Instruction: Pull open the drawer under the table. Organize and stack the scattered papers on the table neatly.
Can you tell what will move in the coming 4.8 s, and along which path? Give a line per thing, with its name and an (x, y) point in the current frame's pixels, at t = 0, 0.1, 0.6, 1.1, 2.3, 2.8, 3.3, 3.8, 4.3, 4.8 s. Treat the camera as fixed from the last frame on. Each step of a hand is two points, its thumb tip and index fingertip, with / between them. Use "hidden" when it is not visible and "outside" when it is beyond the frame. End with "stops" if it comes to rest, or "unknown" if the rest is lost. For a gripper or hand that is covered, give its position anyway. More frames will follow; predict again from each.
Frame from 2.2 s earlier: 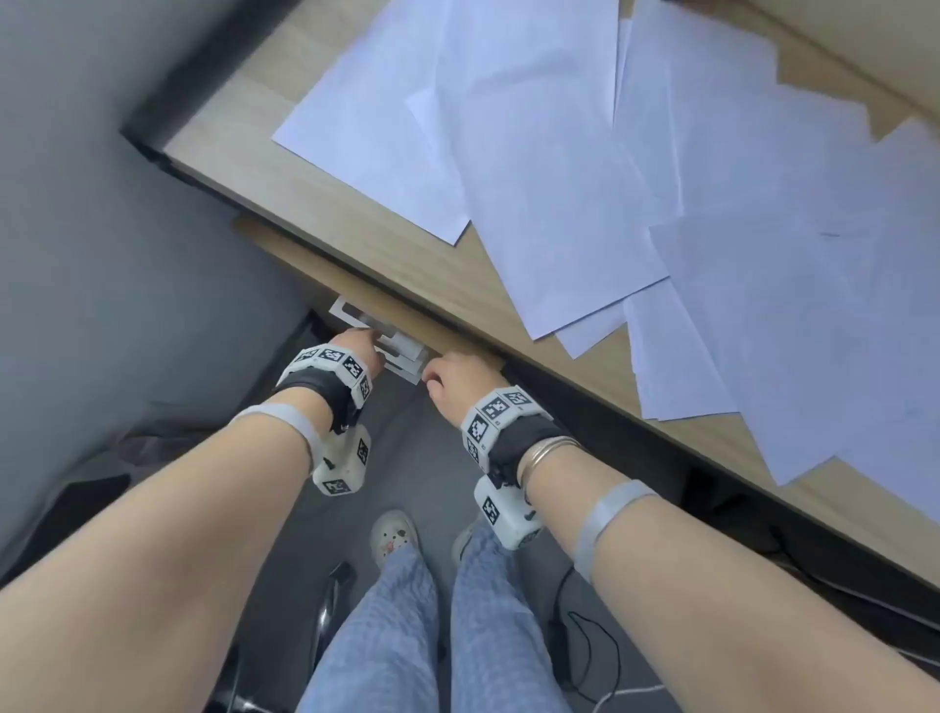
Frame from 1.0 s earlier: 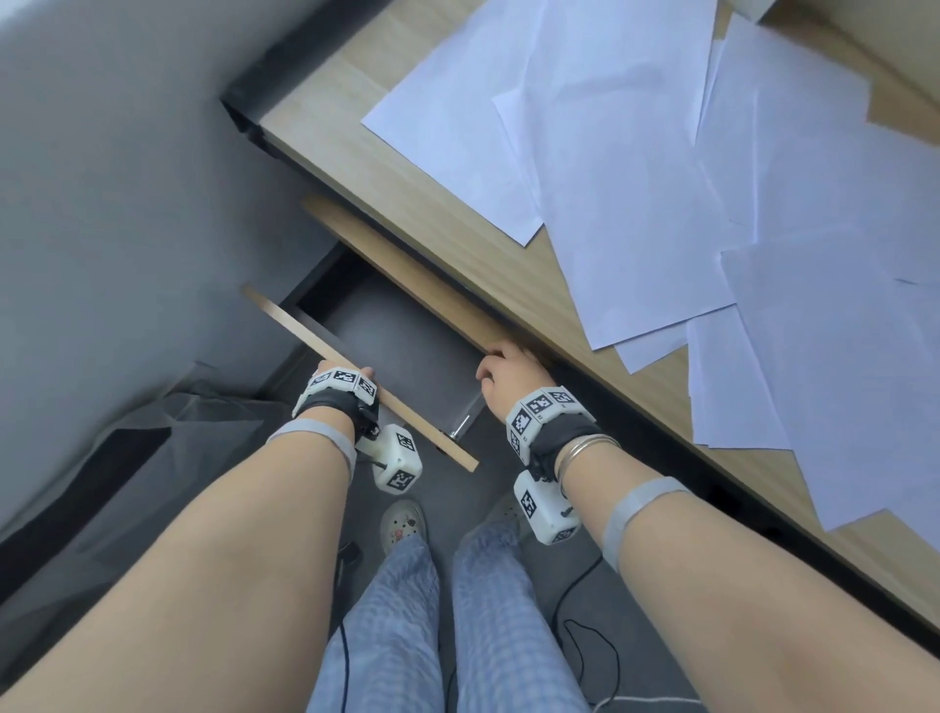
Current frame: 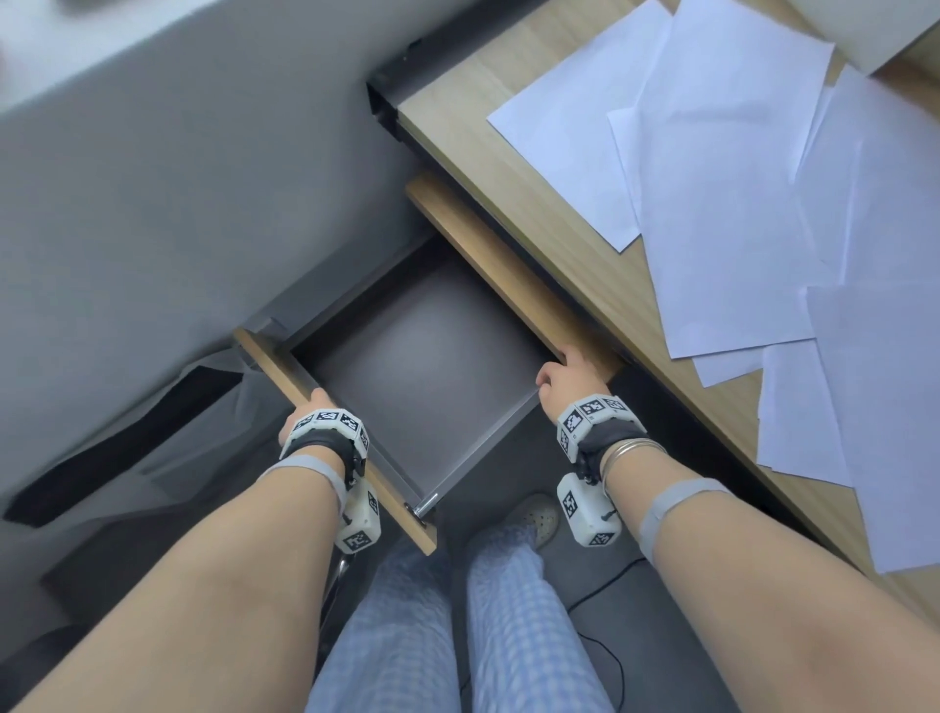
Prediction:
grey drawer with wooden front: (404, 382) (400, 384) (397, 388) (414, 404) hidden hidden hidden hidden hidden hidden
stack of white paper: (720, 235) (720, 235) (720, 235) (720, 235) (702, 243) (704, 241) (736, 217) (731, 236) (772, 250) (779, 241)
white paper sheet: (889, 419) (889, 419) (889, 419) (889, 419) (845, 430) (852, 425) (837, 381) (825, 340) (764, 277) hidden
left hand: (339, 440)/(323, 414) (335, 443)/(319, 419) (330, 455)/(312, 423) (403, 390)/(398, 369) (754, 198)/(759, 188) (784, 196)/(805, 209) (841, 207)/(837, 217) (782, 152)/(764, 126) (789, 125)/(738, 88) (784, 118)/(764, 114)
right hand: (556, 383)/(542, 387) (555, 384)/(542, 389) (554, 386)/(541, 390) (553, 353)/(534, 360) outside outside outside outside (915, 204)/(904, 197) outside

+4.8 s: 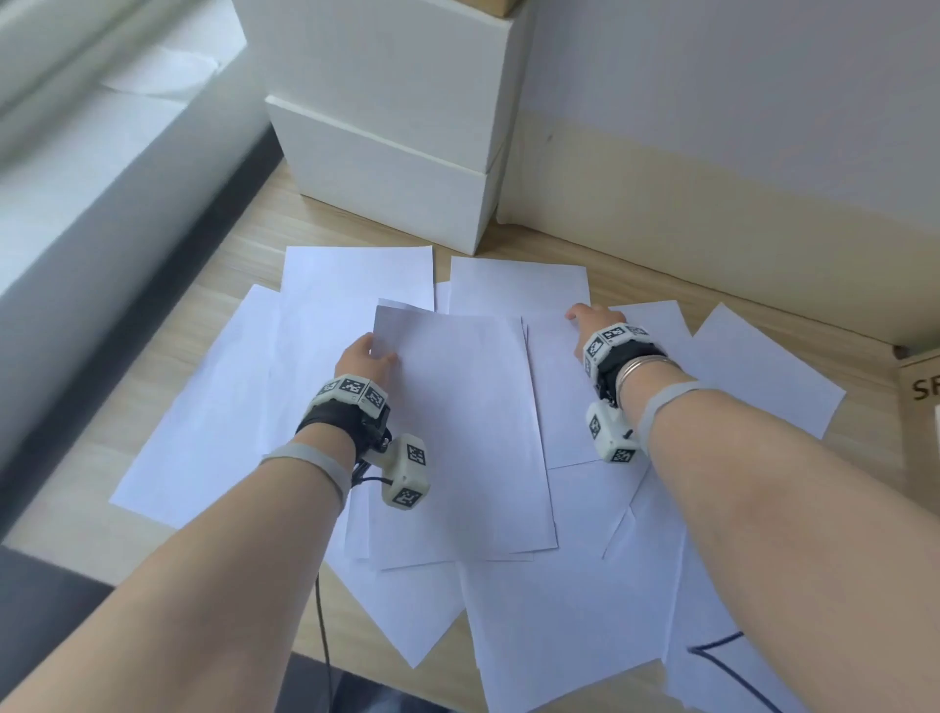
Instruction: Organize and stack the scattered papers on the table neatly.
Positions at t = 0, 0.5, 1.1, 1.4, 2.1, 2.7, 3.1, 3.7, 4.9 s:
stack of white paper: (458, 438) (471, 429) (496, 474) (522, 482) (552, 502) (544, 486) (538, 474) (531, 493) (505, 483)
white paper sheet: (595, 385) (601, 426) (626, 474) (638, 498) hidden hidden hidden hidden hidden
white paper sheet: hidden (738, 594) (738, 594) (746, 583) (682, 548) (704, 555) (679, 550) (653, 526) (597, 460)
left hand: (393, 357)/(387, 346) (407, 350)/(411, 341) (454, 378)/(450, 367) (489, 380)/(482, 374) (531, 401)/(522, 391) (511, 379)/(509, 377) (500, 365)/(492, 361) (497, 384)/(496, 388) (486, 393)/(479, 389)
right hand: (584, 344)/(573, 315) (582, 362)/(556, 364) (707, 442)/(688, 409) (781, 558)/(815, 541) (739, 543)/(776, 558) (790, 592)/(795, 599) (763, 550)/(770, 546) (691, 508)/(730, 505) (690, 462)/(683, 443)

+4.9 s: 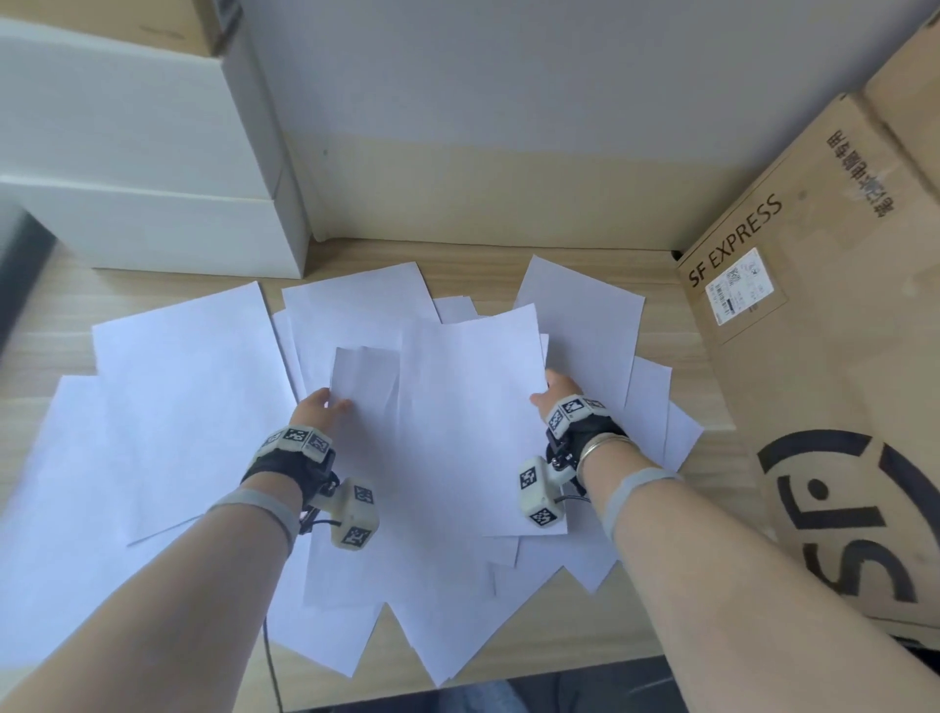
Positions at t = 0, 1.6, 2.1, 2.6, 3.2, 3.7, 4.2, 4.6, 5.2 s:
stack of white paper: (389, 473) (425, 443) (432, 443) (439, 451) (435, 449) (438, 450) (431, 469) (413, 484) (388, 474)
fanned white paper sheets: (587, 331) hidden hidden (584, 417) (611, 416) (666, 389) (526, 400) (465, 368) (470, 397)
left hand: (348, 400)/(343, 399) (374, 411)/(361, 397) (385, 412)/(368, 396) (389, 415)/(372, 403) (389, 416)/(369, 403) (388, 414)/(373, 403) (391, 413)/(378, 402) (368, 416)/(368, 411) (350, 416)/(345, 404)

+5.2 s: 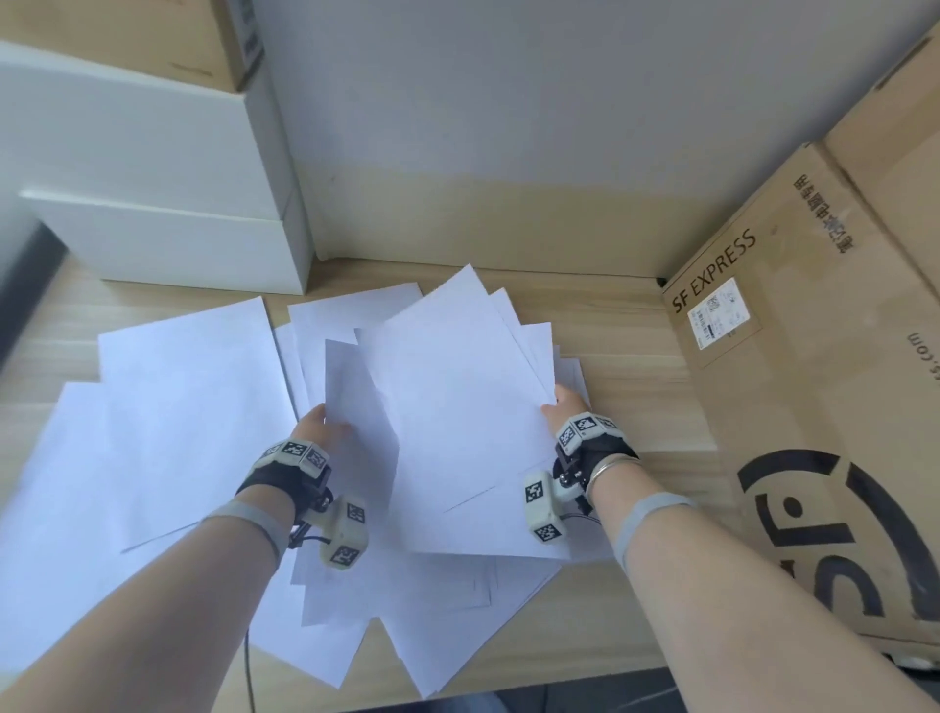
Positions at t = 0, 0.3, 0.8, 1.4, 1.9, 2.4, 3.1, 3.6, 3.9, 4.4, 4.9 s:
stack of white paper: (382, 485) (407, 450) (426, 356) (417, 316) (408, 317) (401, 331) (405, 341) (370, 376) (327, 393) (296, 413) (309, 418)
fanned white paper sheets: (463, 412) (436, 427) hidden hidden hidden hidden hidden hidden hidden hidden hidden
white paper sheets: hidden hidden hidden hidden hidden hidden hidden hidden (421, 342) (404, 367) (426, 399)
left hand: (347, 428)/(341, 416) (364, 425)/(344, 416) (383, 392)/(372, 357) (369, 283)/(339, 254) (375, 322)/(349, 290) (363, 346)/(343, 311) (360, 383)/(356, 370) (339, 391)/(330, 377) (274, 411)/(275, 398) (244, 433)/(243, 418) (258, 436)/(258, 422)
right hand: (549, 406)/(544, 391) (495, 437)/(490, 430) (496, 365)/(519, 346) (471, 272)/(493, 240) (455, 333)/(465, 318) (446, 348)/(458, 334) (437, 380)/(456, 381) (421, 388)/(431, 385) (432, 380)/(434, 382) (412, 386)/(441, 327) (451, 389)/(456, 378)

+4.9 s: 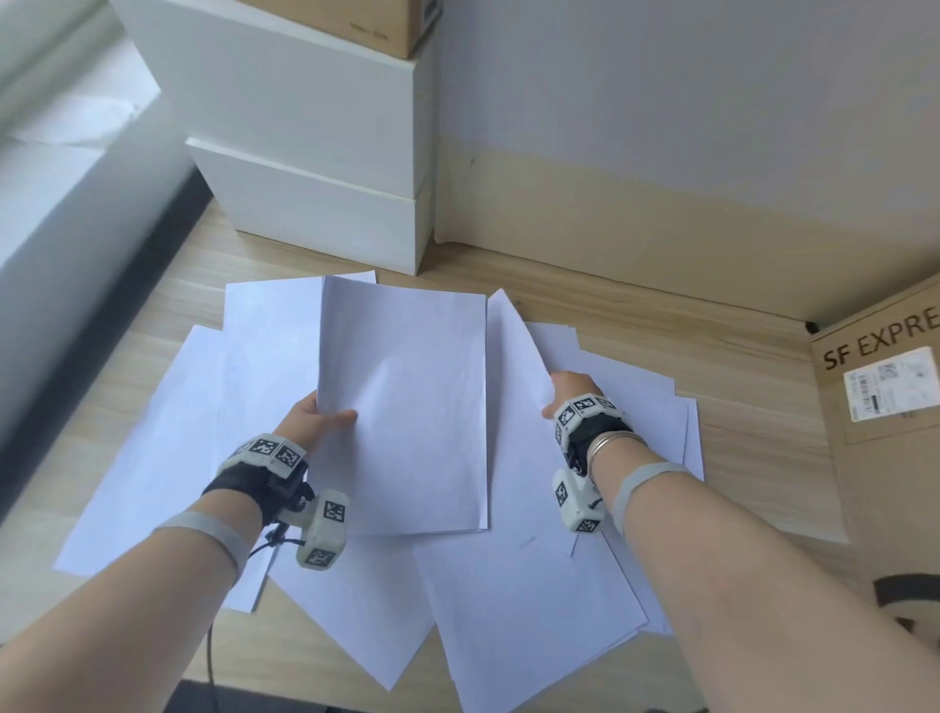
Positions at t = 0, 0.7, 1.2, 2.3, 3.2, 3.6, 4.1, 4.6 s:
stack of white paper: (404, 409) (414, 417) (419, 416) (432, 453) (423, 452) (450, 468) (452, 437) (459, 443)
white paper sheets: (521, 412) (537, 437) (553, 431) (555, 492) (574, 421) (477, 445) hidden hidden
white paper sheet: hidden hidden hidden (627, 457) (627, 457) (627, 457) (627, 457) (615, 484)
left hand: (354, 417)/(356, 403) (364, 424)/(365, 409) (368, 426)/(371, 409) (383, 466)/(383, 444) (397, 458)/(388, 437) (407, 446)/(387, 436) (402, 447)/(395, 428) (411, 446)/(410, 428)
right hand: (549, 407)/(554, 394) (560, 413)/(567, 383) (572, 428)/(591, 418) (576, 502)/(584, 476) (648, 459)/(648, 440) (536, 464)/(542, 447) (588, 458)/(593, 447) (626, 497)/(708, 468)

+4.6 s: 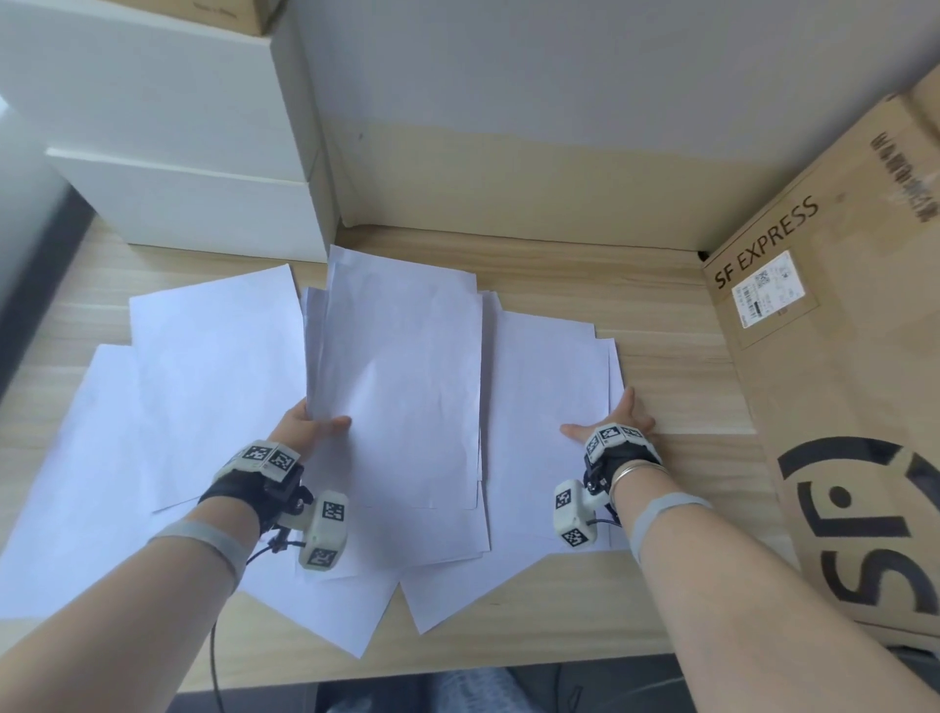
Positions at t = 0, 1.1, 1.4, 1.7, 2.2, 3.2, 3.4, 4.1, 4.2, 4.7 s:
stack of white paper: (397, 412) (408, 419) (409, 422) (407, 422) (393, 421) (362, 434) (375, 436) (328, 406) stops
white paper sheet: (546, 419) (561, 415) (559, 422) (559, 416) (552, 429) (477, 393) (407, 405) hidden hidden hidden
white paper sheet: hidden hidden hidden hidden hidden hidden (492, 330) (458, 362) stops
left hand: (348, 423)/(345, 407) (362, 426)/(355, 411) (363, 427)/(355, 412) (360, 429)/(354, 414) (345, 428)/(338, 413) (317, 441)/(308, 428) (325, 418)/(309, 419) (260, 424)/(252, 412) stops
right hand: (561, 431)/(629, 391) (637, 417)/(630, 414) (615, 426)/(626, 408) (633, 419)/(638, 436) (632, 410)/(623, 412) (543, 377)/(539, 369) (475, 392)/(478, 396) (437, 349)/(431, 305) (435, 356)/(423, 307) (434, 361)/(424, 310)

